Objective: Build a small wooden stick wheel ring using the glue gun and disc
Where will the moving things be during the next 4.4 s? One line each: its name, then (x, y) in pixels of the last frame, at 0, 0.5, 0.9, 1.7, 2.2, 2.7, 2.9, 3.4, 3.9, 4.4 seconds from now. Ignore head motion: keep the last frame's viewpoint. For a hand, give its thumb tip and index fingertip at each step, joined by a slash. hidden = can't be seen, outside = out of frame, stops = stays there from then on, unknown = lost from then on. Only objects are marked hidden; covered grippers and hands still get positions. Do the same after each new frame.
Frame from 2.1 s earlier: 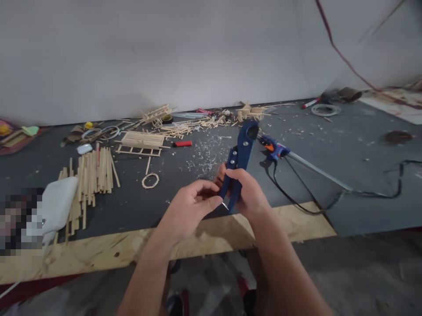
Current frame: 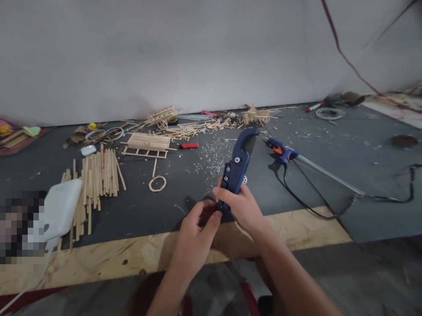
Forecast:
blue pipe cutter: (236, 169) (265, 170) (258, 176) (247, 175) (258, 162) (221, 171) (228, 171) (272, 164) (276, 167) (252, 179)
wooden stick ring: (158, 183) (158, 183) (158, 183) (142, 186) stops
left hand: (218, 210)/(218, 204) (213, 204)/(216, 201) (165, 189)/(162, 179) (135, 191)/(137, 183) (143, 191)/(141, 189) (225, 218)/(232, 206) (232, 217)/(240, 207) (232, 218)/(236, 220) (240, 222)/(244, 222) (227, 213)/(233, 212)
right hand: (214, 188)/(220, 192) (248, 175)/(248, 179) (244, 182)/(241, 178) (235, 182)/(236, 187) (246, 163)/(247, 167) (214, 171)/(204, 172) (220, 171)/(208, 170) (262, 161)/(254, 163) (263, 167)/(259, 173) (244, 179)/(237, 181)

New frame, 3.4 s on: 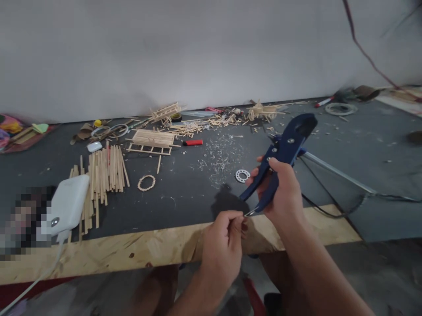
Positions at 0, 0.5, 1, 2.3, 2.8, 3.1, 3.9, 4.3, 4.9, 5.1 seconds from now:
blue pipe cutter: (280, 161) (284, 164) (259, 176) (247, 142) (250, 148) (255, 149) stops
long wooden stick: (125, 169) (125, 169) (125, 169) (125, 169) (125, 169) (125, 169) (125, 169) (139, 170) (131, 175) (160, 173)
left hand: (238, 215)/(241, 217) (245, 219)/(250, 219) (233, 209)/(239, 209) (137, 179)/(136, 174) (136, 185)/(137, 181) (139, 180)/(139, 176) (136, 183)/(135, 181) (135, 186)/(131, 183) (125, 200)/(127, 204) (152, 204)/(155, 200)
right hand: (270, 157)/(261, 160) (271, 163)/(267, 170) (250, 175)/(243, 178) (242, 148)/(252, 141) (253, 149)/(254, 140) (266, 153)/(268, 145) (325, 164)/(326, 160) (325, 168)/(324, 164) (322, 166)/(322, 167) (300, 170)/(294, 169)

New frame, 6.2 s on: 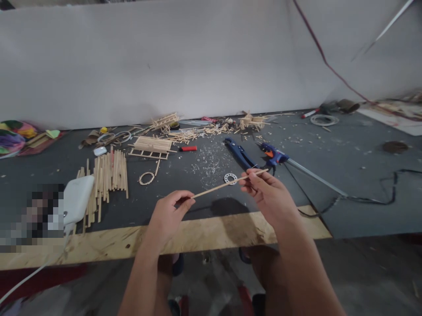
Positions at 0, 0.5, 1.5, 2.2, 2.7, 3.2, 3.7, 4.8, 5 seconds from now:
blue pipe cutter: (241, 155) (241, 155) (238, 155) (230, 148) (225, 157) (235, 156) (231, 157) (224, 182) (221, 186)
long wooden stick: (224, 185) (203, 184) (184, 200) (186, 194) (197, 191) (197, 193) (197, 193) (190, 187) (188, 191)
left hand: (192, 199)/(194, 199) (170, 186)/(170, 183) (194, 191)/(198, 197) (200, 190)/(200, 192) (213, 191)/(210, 179) (213, 189)/(212, 193) (215, 191)/(213, 192) (191, 190)/(196, 193) (190, 194)/(196, 199)
right hand: (249, 174)/(248, 173) (238, 180)/(240, 183) (240, 163)/(246, 152) (229, 150)/(230, 148) (225, 166)/(221, 165) (232, 170)/(226, 163) (223, 180)/(222, 164) (234, 204)/(225, 181) (235, 205)/(224, 184)

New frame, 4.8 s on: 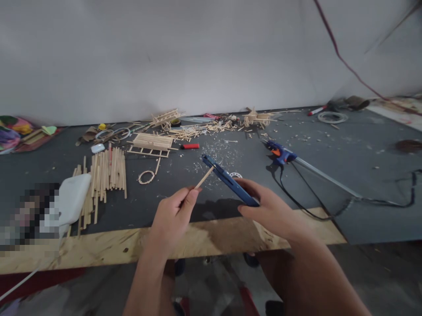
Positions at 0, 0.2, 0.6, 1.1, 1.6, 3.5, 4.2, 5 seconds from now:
blue pipe cutter: (229, 182) (226, 186) (223, 191) (219, 193) (233, 182) (229, 168) (233, 159) (255, 166)
long wooden stick: (196, 188) (193, 193) (196, 194) (196, 190) (197, 190) (192, 203) (208, 183) (194, 159)
white perforated disc: (236, 176) (236, 176) (236, 176) (236, 176) (236, 176) (236, 176) (218, 176) (195, 162)
left hand: (195, 191)/(199, 194) (194, 195)/(200, 200) (196, 195)/(203, 189) (194, 194)/(200, 201) (198, 192)/(205, 191) (198, 198)/(202, 188) (215, 185)/(209, 180) (202, 163)/(195, 162)
right hand: (241, 206)/(230, 181) (242, 207)/(229, 184) (235, 210)/(223, 189) (225, 208)/(232, 213) (234, 198)/(235, 202) (230, 182)/(236, 167) (229, 173)/(231, 167) (248, 172)/(246, 170)

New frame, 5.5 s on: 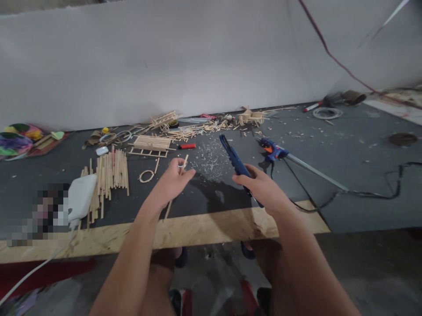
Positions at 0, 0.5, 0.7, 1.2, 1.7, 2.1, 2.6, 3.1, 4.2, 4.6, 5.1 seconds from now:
blue pipe cutter: (239, 166) (212, 190) (210, 192) (210, 194) (210, 194) (206, 191) (209, 190) (211, 184) (218, 197) (213, 198) (210, 198)
long wooden stick: (177, 185) (191, 195) (191, 191) (193, 194) (192, 194) (187, 206) (186, 217) (183, 216) (195, 191) (193, 192) (190, 193)
left hand: (193, 169)/(188, 166) (194, 194)/(197, 196) (192, 195)/(197, 199) (191, 198)/(200, 198) (191, 200)/(199, 199) (189, 194)/(194, 199) (195, 193)/(196, 197) (194, 190)/(195, 190) (193, 195)/(201, 197) (190, 197)/(195, 204) (187, 197)/(190, 207)
right hand: (234, 175)/(233, 171) (219, 210)/(213, 188) (219, 212)/(210, 188) (219, 212)/(210, 189) (218, 212)/(210, 190) (214, 207)/(217, 209) (217, 204)/(222, 210) (218, 198)/(223, 206) (227, 214)/(219, 205) (223, 214)/(216, 205) (220, 215)/(212, 203)

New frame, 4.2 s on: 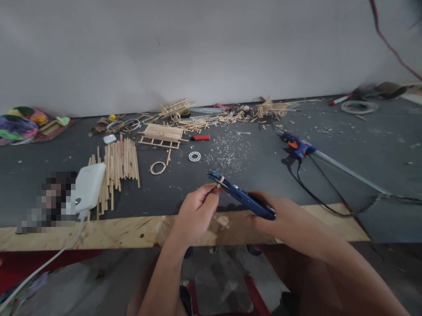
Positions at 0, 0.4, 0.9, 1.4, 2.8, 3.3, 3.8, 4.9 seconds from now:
blue pipe cutter: (241, 195) (236, 196) (233, 196) (228, 193) (250, 177) (274, 170) (282, 167) (284, 160)
long wooden stick: (217, 187) (215, 188) (213, 189) (208, 188) (166, 158) (173, 154) (215, 153) (220, 156)
left hand: (217, 191)/(223, 194) (213, 194)/(217, 201) (209, 194)/(213, 205) (209, 187)/(215, 197) (169, 162)/(171, 158) (180, 157)/(179, 161) (221, 157)/(218, 157) (236, 150)/(235, 154)
right hand: (254, 215)/(242, 204) (249, 214)/(239, 203) (246, 216)/(235, 201) (241, 210)/(240, 214) (250, 190)/(257, 200) (267, 178)/(274, 189) (275, 174)/(282, 185) (275, 169)/(282, 179)

